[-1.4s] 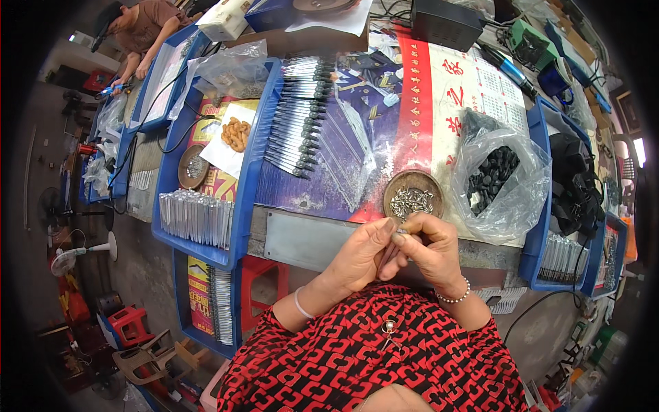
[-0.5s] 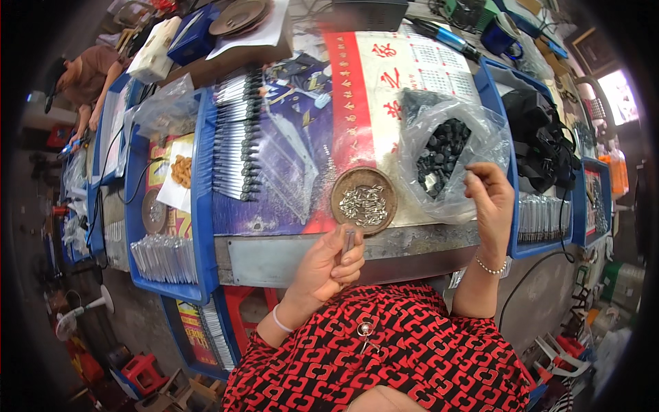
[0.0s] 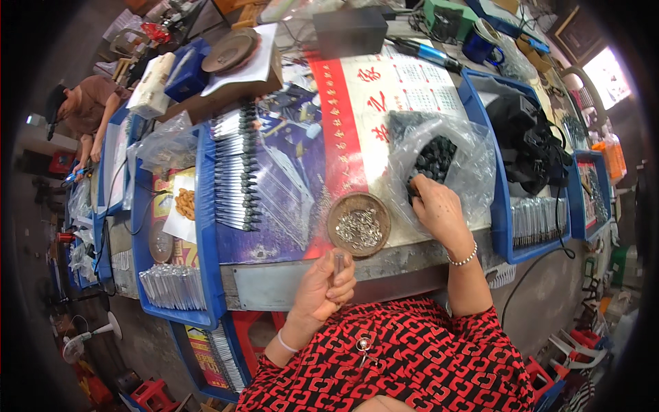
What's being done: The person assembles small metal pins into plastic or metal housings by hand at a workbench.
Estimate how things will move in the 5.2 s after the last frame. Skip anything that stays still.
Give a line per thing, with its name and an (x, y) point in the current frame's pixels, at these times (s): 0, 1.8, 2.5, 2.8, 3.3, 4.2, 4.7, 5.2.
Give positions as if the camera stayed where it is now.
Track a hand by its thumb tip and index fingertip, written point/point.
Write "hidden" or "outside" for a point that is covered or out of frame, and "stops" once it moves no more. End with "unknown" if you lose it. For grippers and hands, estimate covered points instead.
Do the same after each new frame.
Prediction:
slim silver metal housing: (338, 265) (341, 273) (342, 273) (341, 274) (340, 275) (326, 275) (320, 277) (320, 275)
small black plastic cap: (413, 188) (354, 248) (347, 252) (343, 257) (342, 260) (327, 262) (321, 261) (321, 260)
left hand: (325, 251)/(345, 263) (329, 260)/(351, 271) (332, 259)/(353, 268) (330, 258)/(353, 266) (328, 258)/(348, 268) (312, 258)/(334, 268) (308, 259)/(328, 265) (308, 259)/(327, 265)
right hand: (421, 197)/(418, 187) (360, 226)/(353, 234) (351, 228)/(343, 239) (345, 236)/(338, 247) (341, 244)/(336, 252) (360, 216)/(357, 220) (361, 217)/(359, 210) (363, 220)/(364, 213)

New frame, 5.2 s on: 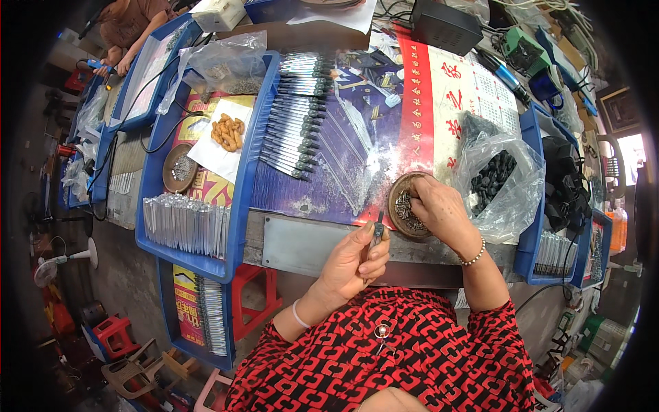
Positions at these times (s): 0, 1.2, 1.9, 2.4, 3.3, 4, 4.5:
slim silver metal housing: (374, 244) (393, 240) (397, 239) (386, 247) (384, 242) (388, 242) (390, 242)
small black plastic cap: (379, 229) (397, 225) (401, 229) (391, 234) (390, 226) (396, 225) (398, 224)
left hand: (365, 224)/(384, 236) (385, 221)/(403, 231) (392, 229)/(399, 237) (381, 231)/(398, 241) (378, 221)/(397, 230) (382, 221)/(395, 229) (385, 223)/(394, 230)
right hand: (419, 201)/(422, 194) (415, 230)/(415, 223) (407, 235)/(410, 229) (426, 217)/(428, 202) (438, 199)/(439, 198) (406, 223)/(407, 217) (401, 225)/(405, 214)

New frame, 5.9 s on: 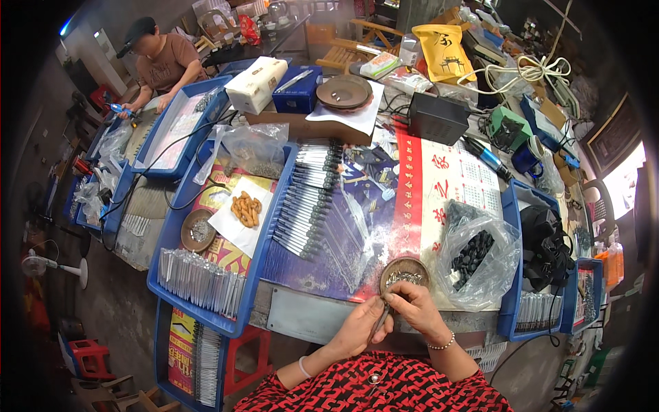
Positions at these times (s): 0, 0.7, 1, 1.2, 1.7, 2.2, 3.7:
slim silver metal housing: (380, 320) (373, 304) (359, 315) (355, 319) (330, 210) (314, 189) hidden
small black plastic cap: (387, 304) hidden hidden hidden (349, 211) (328, 191) hidden
left hand: (379, 300)/(392, 306) (373, 310)/(384, 307) (368, 320)/(378, 310) (366, 327)/(373, 305) (299, 307)/(283, 289) (301, 305)/(289, 289) (360, 304)/(360, 291)
right hand: (388, 297)/(386, 298) (381, 302)/(380, 296) (373, 335)/(363, 324) (368, 340)/(358, 330) (352, 216)/(349, 207) (331, 194)/(331, 189) (376, 290)/(369, 294)

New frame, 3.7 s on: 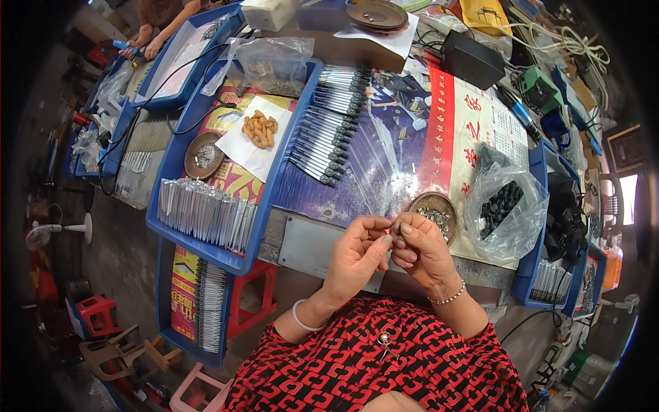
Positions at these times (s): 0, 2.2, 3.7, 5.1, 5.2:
left hand: (388, 240)/(389, 226) (398, 241)/(396, 237) (215, 233)/(216, 220) (257, 197)/(261, 192) (256, 200)/(260, 197)
right hand: (408, 225)/(400, 229) (411, 247)/(406, 246) (376, 260)/(379, 265) (355, 276)/(362, 275) (356, 276)/(361, 275)

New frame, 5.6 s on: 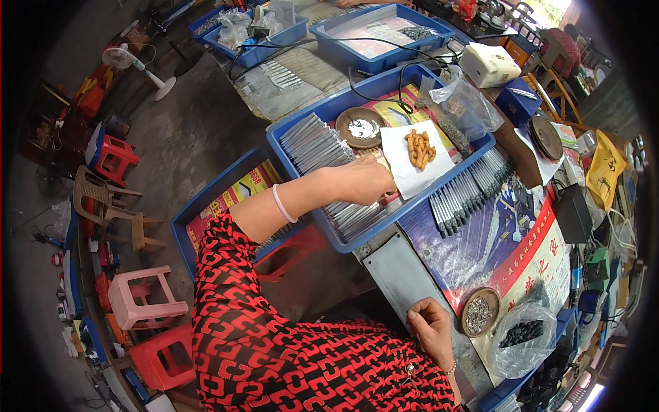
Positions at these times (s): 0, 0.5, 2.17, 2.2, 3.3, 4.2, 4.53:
left hand: (378, 192)/(380, 192) (378, 209)/(379, 209) (348, 189)/(342, 171) (347, 189)/(342, 172) (328, 176)/(329, 167) (449, 323)/(454, 316) (457, 323)/(462, 316)
right hand: (410, 314)/(412, 314) (404, 317)/(406, 316) (402, 318)/(402, 314) (402, 318)/(402, 314) (420, 334)/(418, 326) (507, 402)/(513, 396) (505, 399)/(510, 396)

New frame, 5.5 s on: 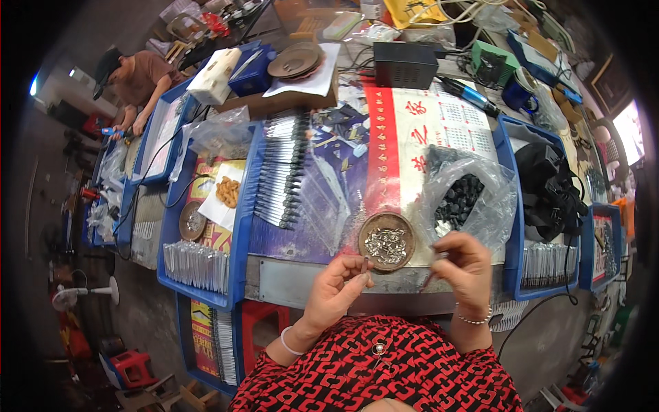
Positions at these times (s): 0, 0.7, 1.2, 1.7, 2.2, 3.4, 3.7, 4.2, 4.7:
slim silver metal housing: (433, 271) (371, 268) (369, 268) (373, 267) (374, 268) (293, 221) (197, 106) (206, 87) (239, 100)
left hand: (364, 278)/(368, 263) (363, 278)/(364, 271) (364, 281)/(366, 272) (366, 280)/(369, 274) (368, 282)/(371, 276) (265, 205)/(298, 208) (160, 102)/(180, 87) (181, 83)/(199, 69) (219, 91)/(237, 83)
right hand: (433, 264)/(437, 246) (372, 270)/(375, 255) (373, 270)/(371, 252) (372, 274)/(371, 264) (371, 273)/(374, 266) (345, 278)/(343, 260) (293, 308)/(291, 276) (278, 308)/(278, 277) (283, 311)/(281, 278)

